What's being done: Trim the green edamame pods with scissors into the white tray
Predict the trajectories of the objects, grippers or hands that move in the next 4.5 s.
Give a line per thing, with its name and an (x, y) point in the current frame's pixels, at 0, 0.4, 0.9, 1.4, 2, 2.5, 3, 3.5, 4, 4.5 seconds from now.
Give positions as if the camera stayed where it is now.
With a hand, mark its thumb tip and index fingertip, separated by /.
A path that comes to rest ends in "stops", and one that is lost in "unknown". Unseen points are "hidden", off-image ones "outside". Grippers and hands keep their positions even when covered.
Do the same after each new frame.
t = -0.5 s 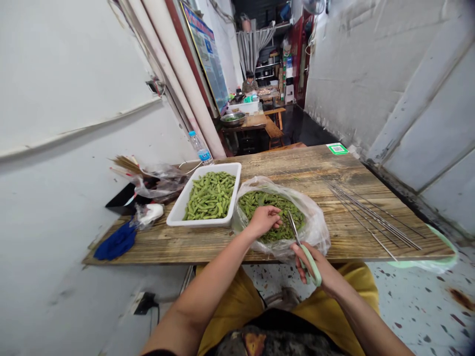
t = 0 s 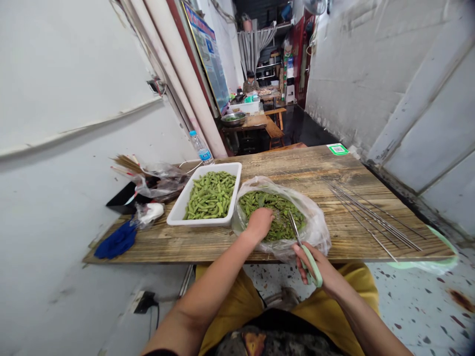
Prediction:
left hand: (275, 218)/(276, 223) (282, 221)/(285, 221) (288, 217)/(285, 215) (282, 211)/(285, 213) (290, 224)/(287, 223) (273, 218)/(277, 217) (277, 215)/(277, 215) (283, 214)/(281, 217) (291, 220)/(286, 222) (284, 211)/(276, 215)
right hand: (293, 246)/(296, 255) (292, 248)/(296, 256) (290, 247)/(296, 254) (293, 251)/(293, 253) (292, 250)/(299, 260) (309, 245)/(301, 249) (299, 247)/(297, 264) (295, 246)/(292, 248) (293, 245)/(294, 248) (292, 243)/(294, 255)

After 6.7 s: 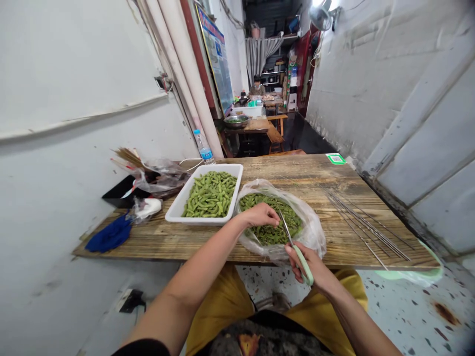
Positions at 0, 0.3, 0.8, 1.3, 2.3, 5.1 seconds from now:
green edamame pod: (278, 223) (278, 227) (275, 210) (279, 220) hidden hidden
left hand: (278, 226)/(279, 226) (280, 229)/(279, 230) (279, 206)/(273, 207) (282, 214)/(274, 216) (219, 187)/(217, 183) (207, 186)/(204, 186)
right hand: (284, 249)/(290, 257) (282, 252)/(289, 258) (293, 245)/(285, 250) (287, 236)/(288, 246) (293, 255)/(290, 253) unknown

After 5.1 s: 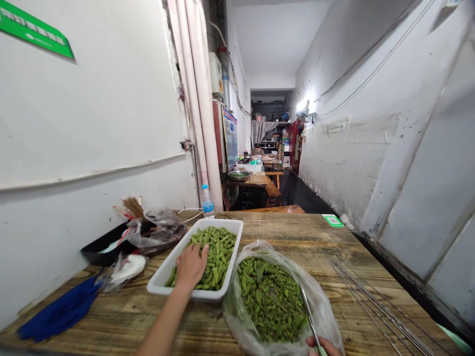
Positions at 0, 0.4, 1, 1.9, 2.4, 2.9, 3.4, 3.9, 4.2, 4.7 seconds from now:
scissors with mint green handles: hidden (319, 351) (323, 354) (320, 337) (321, 342) (318, 351) (319, 354) (322, 352) outside outside
left hand: (206, 245)/(201, 244) (204, 244)/(201, 240) (281, 285)/(290, 281) (268, 284)/(275, 279) (273, 283)/(276, 277) (274, 286)/(276, 288) (279, 287)/(279, 287) (282, 286)/(287, 284) (289, 307)/(292, 307) (297, 308)/(294, 309)

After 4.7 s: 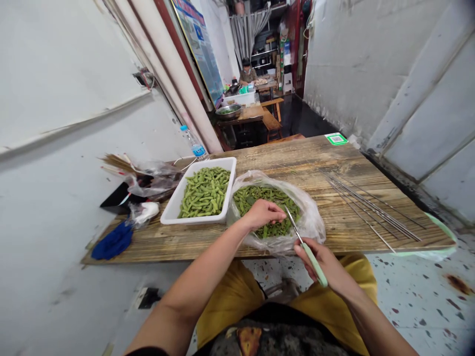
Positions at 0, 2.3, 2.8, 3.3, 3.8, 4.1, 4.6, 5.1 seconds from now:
green edamame pod: hidden hidden (275, 232) (276, 234) (278, 226) (280, 223) hidden hidden
left hand: (288, 217)/(286, 217) (268, 228)/(267, 228) (278, 230)/(278, 230) (280, 231)/(278, 234) (284, 222)/(278, 225) (282, 221)/(275, 222) (215, 189)/(212, 186) (257, 218)/(259, 219)

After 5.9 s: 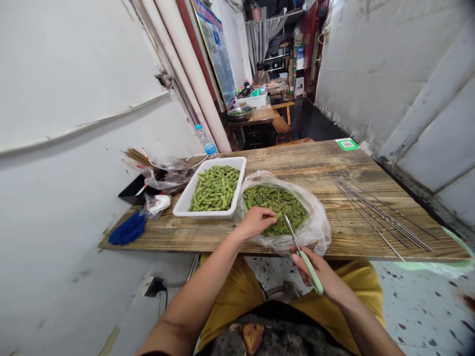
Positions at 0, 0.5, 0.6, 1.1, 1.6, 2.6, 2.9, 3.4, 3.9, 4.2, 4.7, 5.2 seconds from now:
green edamame pod: (275, 218) (281, 227) (282, 226) (282, 216) (283, 219) hidden hidden hidden hidden hidden hidden hidden
green edamame pod: hidden hidden hidden hidden hidden (275, 211) (283, 218) (284, 212) (284, 216) (288, 228) (236, 192) hidden
left hand: (276, 220)/(278, 218) (279, 227)/(281, 227) (281, 227)/(281, 225) (286, 212)/(277, 214) (285, 215)/(275, 217) (278, 212)/(279, 211) (287, 215)/(285, 218) (287, 210)/(280, 213) (289, 218)/(286, 221) (294, 228)/(291, 234) (243, 198)/(246, 192) (265, 198)/(269, 199)
right hand: (291, 254)/(288, 252) (293, 254)/(292, 256) (294, 253)/(294, 255) (297, 249)/(291, 254) (293, 248)/(291, 254) (298, 251)/(293, 252) (296, 247)/(294, 253) (292, 245)/(293, 250) (295, 245)/(290, 244) (296, 248)/(291, 245) (301, 249)/(298, 250) (302, 249)/(296, 249)

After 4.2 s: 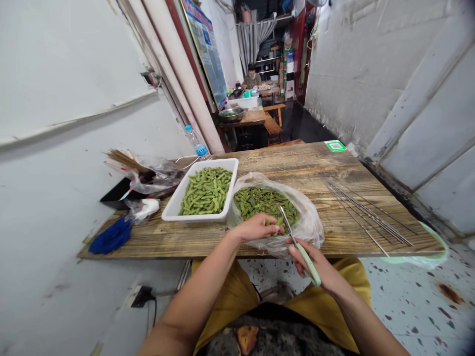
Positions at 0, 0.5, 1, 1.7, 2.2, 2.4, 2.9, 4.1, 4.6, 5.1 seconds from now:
scissors with mint green handles: (297, 245) (301, 248) (299, 247) (296, 246) (293, 243) (292, 241) (294, 240) (291, 245) (308, 229) (315, 222)
green edamame pod: (281, 228) (228, 194) hidden hidden hidden hidden hidden hidden hidden hidden
green edamame pod: hidden hidden hidden (275, 206) (273, 212) (274, 212) (277, 211) (274, 219) hidden hidden
left hand: (286, 229)/(284, 235) (235, 200)/(238, 194) (258, 199)/(262, 201) (274, 211)/(278, 209) (276, 213)/(276, 212) (277, 215)/(277, 215) (282, 212)/(278, 208) (280, 217)/(274, 218) (277, 201)/(279, 201) (283, 202)/(284, 193)
right hand: (288, 248)/(284, 245) (293, 249)/(291, 250) (295, 249)/(289, 250) (288, 246)/(285, 247) (283, 244)/(281, 241) (281, 246)/(281, 240) (282, 243)/(283, 241) (280, 247)/(279, 249) (314, 220)/(298, 230) (317, 213)/(307, 221)

